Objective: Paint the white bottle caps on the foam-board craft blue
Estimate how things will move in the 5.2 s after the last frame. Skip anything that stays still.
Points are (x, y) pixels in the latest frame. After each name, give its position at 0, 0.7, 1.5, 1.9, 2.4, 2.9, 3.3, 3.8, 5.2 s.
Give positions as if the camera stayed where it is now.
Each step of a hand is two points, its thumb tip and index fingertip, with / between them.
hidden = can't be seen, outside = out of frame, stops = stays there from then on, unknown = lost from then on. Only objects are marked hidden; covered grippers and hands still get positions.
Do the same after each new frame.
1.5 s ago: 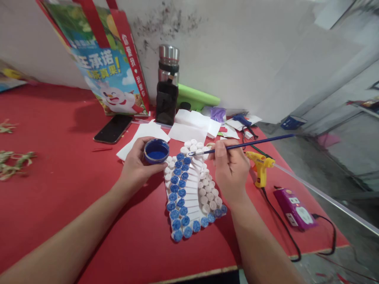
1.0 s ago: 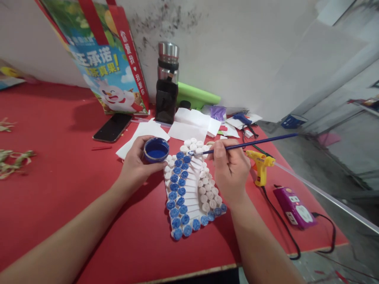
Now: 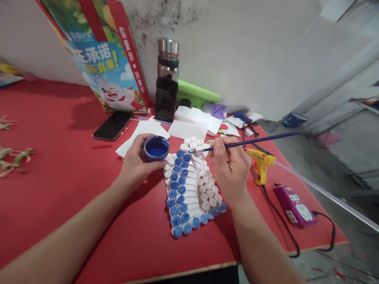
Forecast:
long blue paintbrush: (243, 143) (242, 142) (243, 141) (243, 141) (249, 143) (250, 146) (247, 146) (248, 146) (243, 150)
right hand: (218, 143)/(212, 149) (217, 141)/(211, 148) (218, 141)/(212, 147) (217, 141)/(211, 146) (218, 142)/(213, 150) (214, 145)/(210, 152) (210, 144)/(208, 151) (212, 144)/(208, 150) (207, 148)/(204, 153)

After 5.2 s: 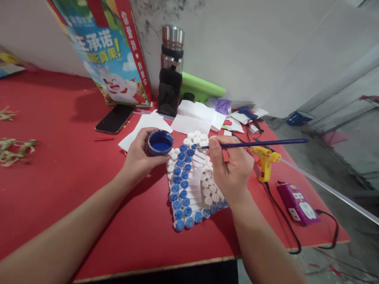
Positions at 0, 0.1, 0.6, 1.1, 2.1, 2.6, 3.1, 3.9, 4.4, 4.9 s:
small jar of blue paint: (160, 144) (160, 144) (159, 143) (163, 147) (167, 151) (167, 151) (162, 146) stops
long blue paintbrush: (251, 144) (253, 144) (258, 143) (256, 150) (230, 154) (234, 156) (265, 140) (254, 138) (254, 140) (252, 140)
left hand: (172, 156)/(160, 134) (172, 157)/(160, 135) (172, 156)/(159, 134) (175, 159)/(163, 136) (176, 162)/(169, 140) (176, 162)/(170, 140) (174, 159)/(163, 137) stops
right hand: (212, 142)/(208, 147) (213, 142)/(210, 148) (218, 140)/(212, 146) (222, 142)/(209, 146) (194, 155)/(186, 158) (197, 154)/(189, 157) (234, 132)/(222, 139) (222, 137)/(214, 141) (220, 139)/(211, 141) (216, 140)/(208, 144)

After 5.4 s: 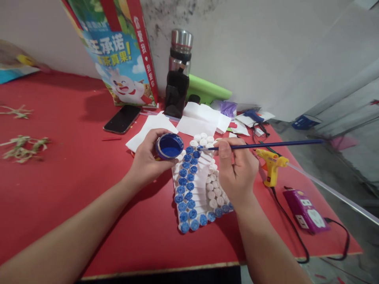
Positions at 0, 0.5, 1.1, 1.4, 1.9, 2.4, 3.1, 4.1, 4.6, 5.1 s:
small jar of blue paint: (169, 147) (169, 147) (169, 147) (169, 147) (169, 147) (169, 147) (168, 146) (162, 143) stops
long blue paintbrush: (262, 145) (265, 146) (264, 145) (266, 143) (264, 143) (261, 149) (254, 157) (255, 185) (212, 210) (212, 203)
left hand: (178, 159)/(169, 137) (178, 159)/(170, 136) (178, 159)/(170, 136) (178, 159)/(169, 137) (178, 159)/(169, 136) (179, 159)/(169, 136) (178, 159)/(168, 136) (173, 155)/(163, 132) stops
right hand: (222, 144)/(215, 149) (226, 143)/(217, 146) (226, 143)/(217, 146) (229, 140)/(221, 143) (227, 142)/(219, 146) (221, 144)/(214, 148) (215, 150)/(208, 154) (208, 158)/(207, 156) (195, 172)/(192, 171) (195, 169)/(193, 166)

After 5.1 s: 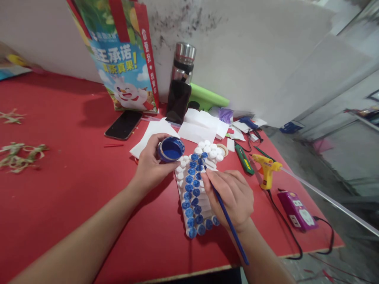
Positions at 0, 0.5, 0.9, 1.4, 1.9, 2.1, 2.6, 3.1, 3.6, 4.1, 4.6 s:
long blue paintbrush: (224, 208) (226, 208) (227, 206) (226, 205) (243, 207) (296, 149) (267, 131) (259, 137) (258, 136) (258, 136) (271, 135)
right hand: (204, 175)/(204, 173) (206, 173)/(206, 172) (207, 172)/(207, 173) (206, 172)/(206, 172) (212, 173)/(209, 173) (247, 141)/(240, 142) (235, 139)/(225, 142) (223, 145)/(217, 150) (222, 145)/(217, 149) (223, 145)/(217, 150) (234, 144)/(227, 150)

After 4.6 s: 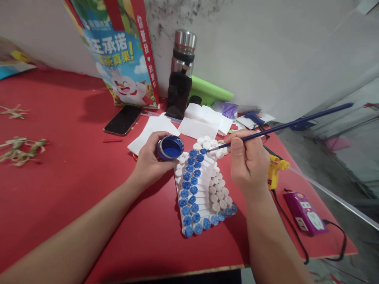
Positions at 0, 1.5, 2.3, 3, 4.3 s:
small jar of blue paint: (170, 148) (170, 149) (170, 148) (170, 148) (163, 137)
long blue paintbrush: (276, 129) (272, 129) (278, 128) (279, 130) (307, 136)
left hand: (180, 161)/(171, 138) (180, 161)/(172, 139) (179, 160)/(170, 138) (179, 160)/(171, 138) (178, 150)/(164, 130)
right hand: (234, 140)/(226, 146) (230, 140)/(223, 146) (238, 137)/(230, 142) (238, 139)/(228, 144) (262, 136)/(247, 138)

